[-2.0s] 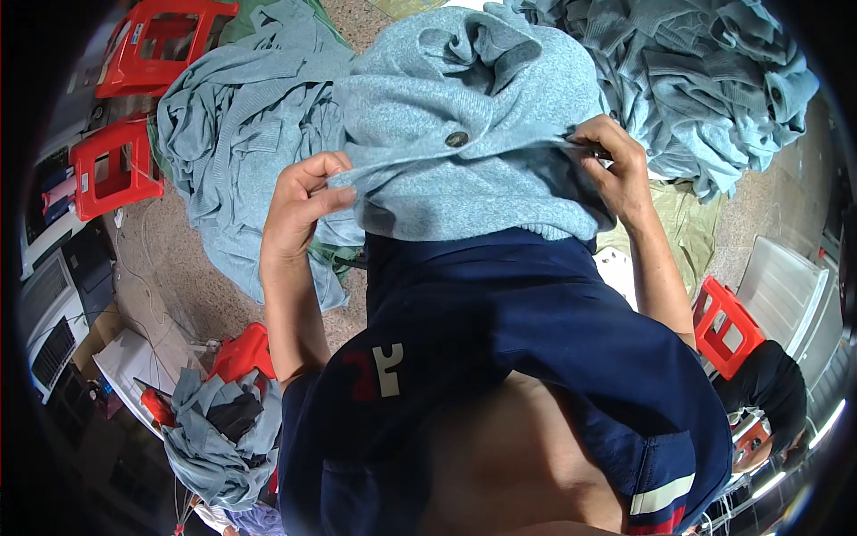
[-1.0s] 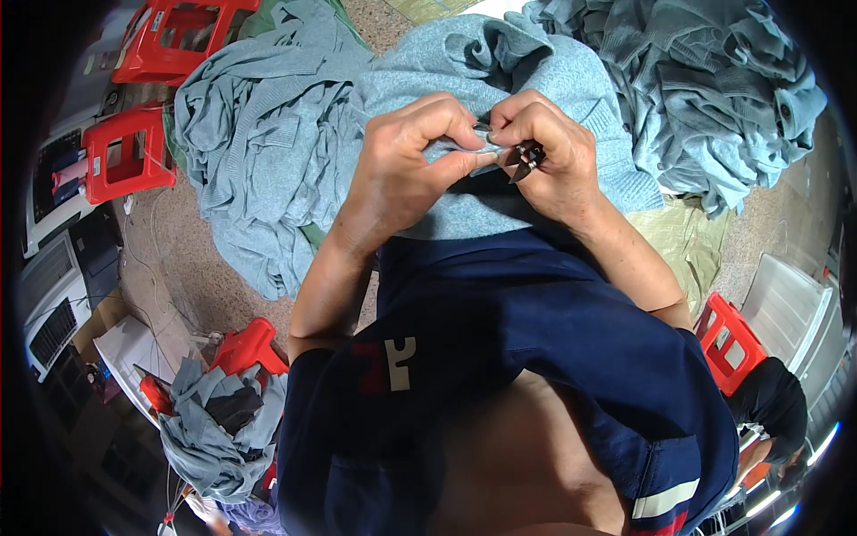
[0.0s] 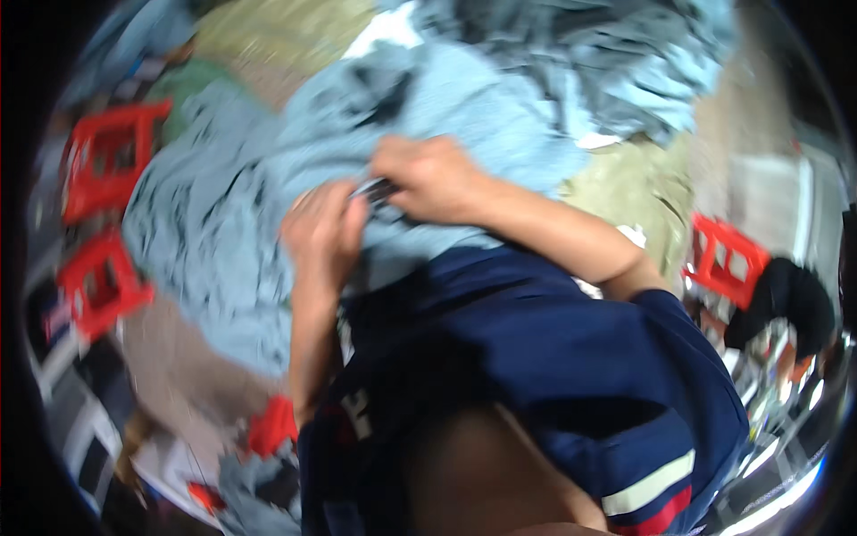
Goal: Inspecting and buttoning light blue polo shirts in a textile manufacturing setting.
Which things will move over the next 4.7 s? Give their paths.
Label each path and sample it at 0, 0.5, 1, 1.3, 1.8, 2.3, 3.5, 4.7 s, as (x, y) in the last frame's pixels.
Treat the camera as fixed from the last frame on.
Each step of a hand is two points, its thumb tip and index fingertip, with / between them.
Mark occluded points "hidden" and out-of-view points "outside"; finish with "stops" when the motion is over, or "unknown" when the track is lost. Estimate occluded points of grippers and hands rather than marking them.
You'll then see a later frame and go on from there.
light blue buttoned knit shirt: (415, 141) (393, 161) (398, 173) (375, 175) (378, 152) (377, 148) (377, 182) (364, 158)
small black thread snips: (379, 190) (416, 197) (493, 168) (510, 215) (430, 189) (438, 175) (496, 126) (408, 189)
left hand: (358, 196)/(352, 188) (284, 261)/(276, 257) (312, 291)/(295, 281) (292, 262)/(287, 245) (395, 208)/(379, 179) (387, 204)/(368, 201) (256, 292)/(254, 279) (373, 214)/(349, 183)
right hand: (389, 186)/(384, 176) (432, 205)/(425, 189) (491, 164)/(479, 153) (469, 177)/(464, 170) (395, 198)/(384, 165) (402, 180)/(402, 174) (486, 121)/(479, 106) (377, 201)/(363, 178)

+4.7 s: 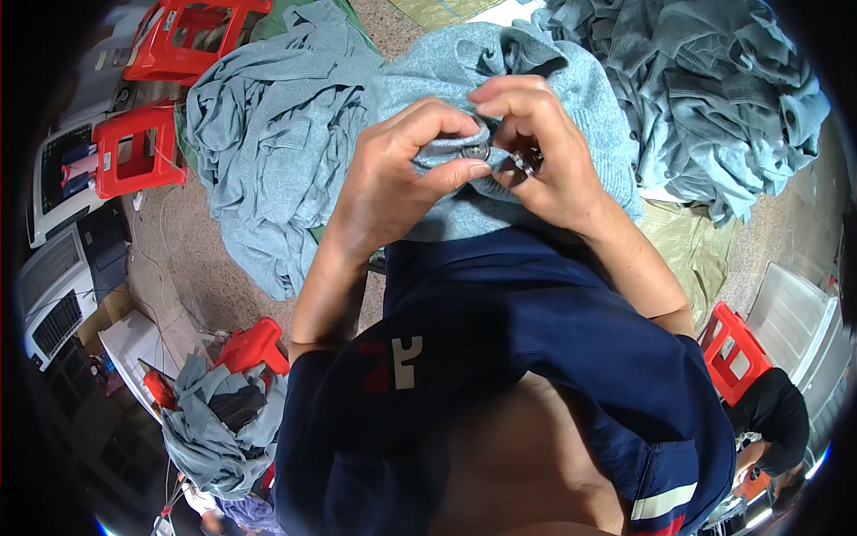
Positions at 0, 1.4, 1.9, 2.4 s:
light blue buttoned knit shirt: (495, 114) outside hidden hidden
left hand: (482, 168)/(472, 130) (295, 110)/(303, 106) (343, 139)/(345, 138) (353, 211)/(334, 216)

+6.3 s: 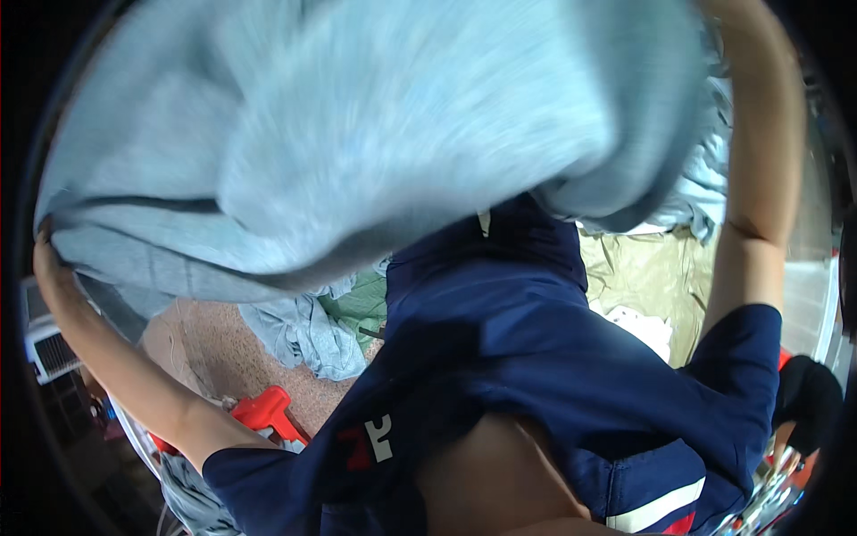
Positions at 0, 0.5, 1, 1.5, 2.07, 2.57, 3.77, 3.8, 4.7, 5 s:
light blue buttoned knit shirt: (388, 134) (434, 200) (468, 184) (478, 184) (454, 179) (461, 170) (445, 166) stops
small black thread snips: hidden hidden (591, 220) (586, 238) (578, 152) (533, 228) (441, 207) (441, 206) (455, 218) (469, 220)
left hand: (49, 219)/(55, 212) (291, 234)/(290, 230) (449, 273)/(441, 260) (470, 240)/(448, 215) (470, 228)/(443, 215) (439, 196)/(441, 187) (417, 226)/(410, 208) (418, 226)/(411, 208) (418, 222)/(409, 210) (447, 223)/(424, 197)
right hand: outside (517, 172)/(529, 164) (581, 225)/(583, 206) (578, 216)/(582, 205) (559, 152)/(558, 142) (511, 213)/(496, 204) (423, 211)/(435, 196) (423, 209)/(436, 194) (436, 212)/(445, 201) (450, 205)/(452, 193)

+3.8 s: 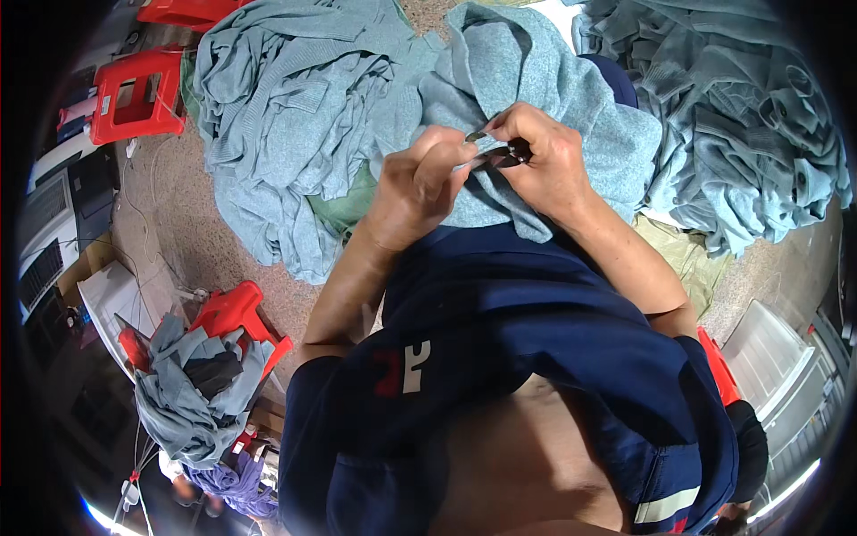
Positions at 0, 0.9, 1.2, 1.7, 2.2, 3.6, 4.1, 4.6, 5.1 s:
light blue buttoned knit shirt: (529, 107) (524, 112) (528, 112) (525, 118) (521, 116) (517, 145) (523, 144) (533, 112) (534, 109)
small black thread snips: (506, 153) (521, 178) (537, 186) (552, 155) (539, 151) (562, 194) (604, 237) (551, 205) (554, 174)
left hand: (468, 164)/(471, 145) (471, 160)/(467, 145) (506, 175)/(487, 133) (498, 168)/(495, 145) (497, 167)/(497, 144) (387, 180)/(379, 176) (438, 156)/(455, 133) (516, 185)/(507, 152) (506, 175)/(491, 162)
right hand: (482, 147)/(505, 137) (500, 159)/(517, 153) (519, 156)/(531, 148) (541, 164)/(555, 134) (523, 155)/(547, 146) (565, 208)/(566, 184) (593, 183)/(586, 173) (528, 176)/(529, 162) (511, 166)/(535, 155)

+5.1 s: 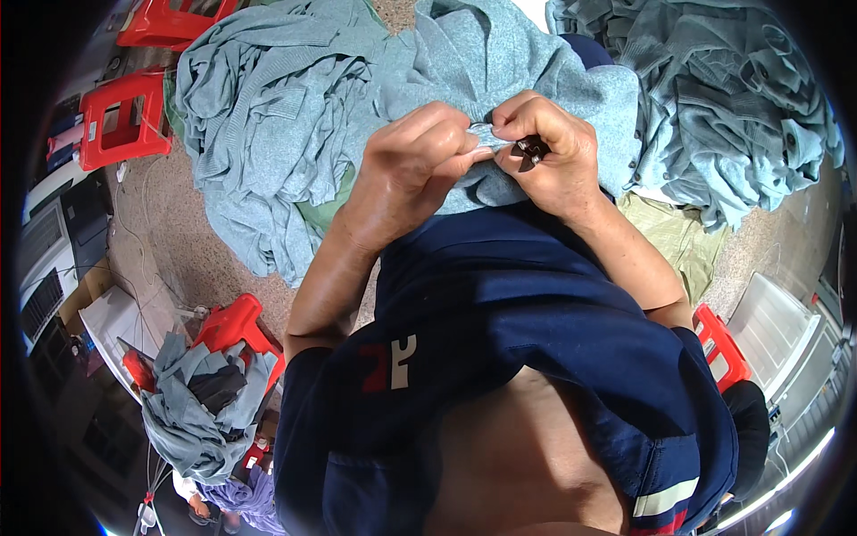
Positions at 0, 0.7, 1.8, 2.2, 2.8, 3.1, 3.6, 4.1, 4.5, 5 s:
light blue buttoned knit shirt: (502, 87) (496, 96) (494, 116) (496, 116) (526, 105) (521, 91) (505, 101) (616, 162) (530, 122) (508, 104)
small black thread snips: (530, 151) (528, 184) (558, 174) (540, 176) (694, 200) (570, 194) (734, 226) (818, 259) (561, 169) (531, 178)
left hand: (481, 156)/(463, 144) (483, 160)/(464, 139) (353, 114)/(350, 118) (360, 166)/(363, 155) (474, 93)/(486, 95) (517, 121)/(512, 103) (403, 90)/(405, 76) (568, 54)/(559, 29) (519, 65)/(523, 77) (490, 130)/(492, 92)
right hand: (486, 148)/(508, 133) (499, 152)/(518, 155) (553, 174)/(558, 150) (547, 184)/(544, 165) (639, 135)/(657, 121) (539, 148)/(532, 140) (697, 105)/(707, 90) (805, 222)/(824, 212) (549, 128)/(552, 116) (507, 124)/(519, 122)

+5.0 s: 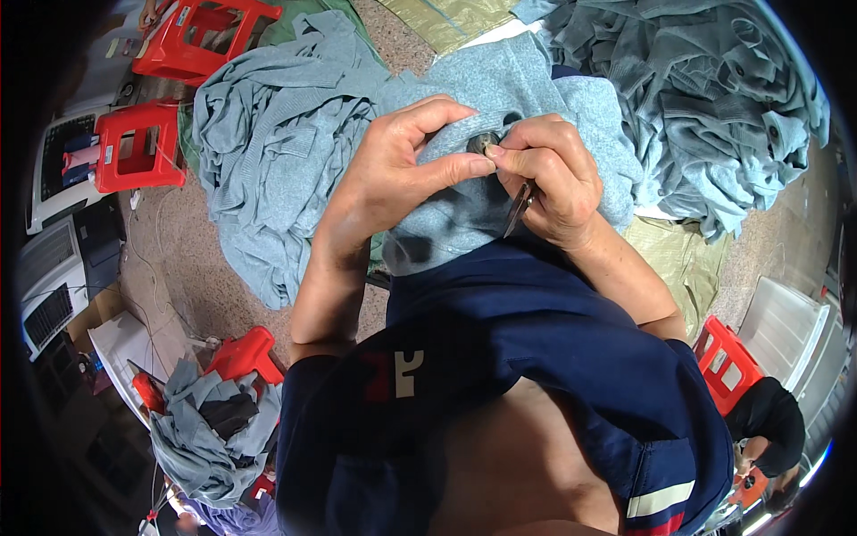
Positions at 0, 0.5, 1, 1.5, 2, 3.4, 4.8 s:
light blue buttoned knit shirt: (495, 141) (478, 146) (491, 137) (502, 151) (488, 156) (491, 146) (496, 148)
small black thread snips: (520, 205) (531, 164) (520, 152) (521, 128) (589, 162) (517, 181) (546, 195)
left hand: (481, 166)/(481, 131) (487, 170)/(486, 144) (480, 167)/(469, 139) (460, 124)/(449, 117) (385, 164)/(381, 156) (477, 186)/(463, 162) (478, 190)/(472, 163)
right hand: (496, 159)/(505, 156) (504, 163)/(510, 148) (501, 158)/(499, 144) (507, 141)/(510, 120) (574, 167)/(568, 144) (487, 178)/(476, 149) (508, 175)/(516, 176)

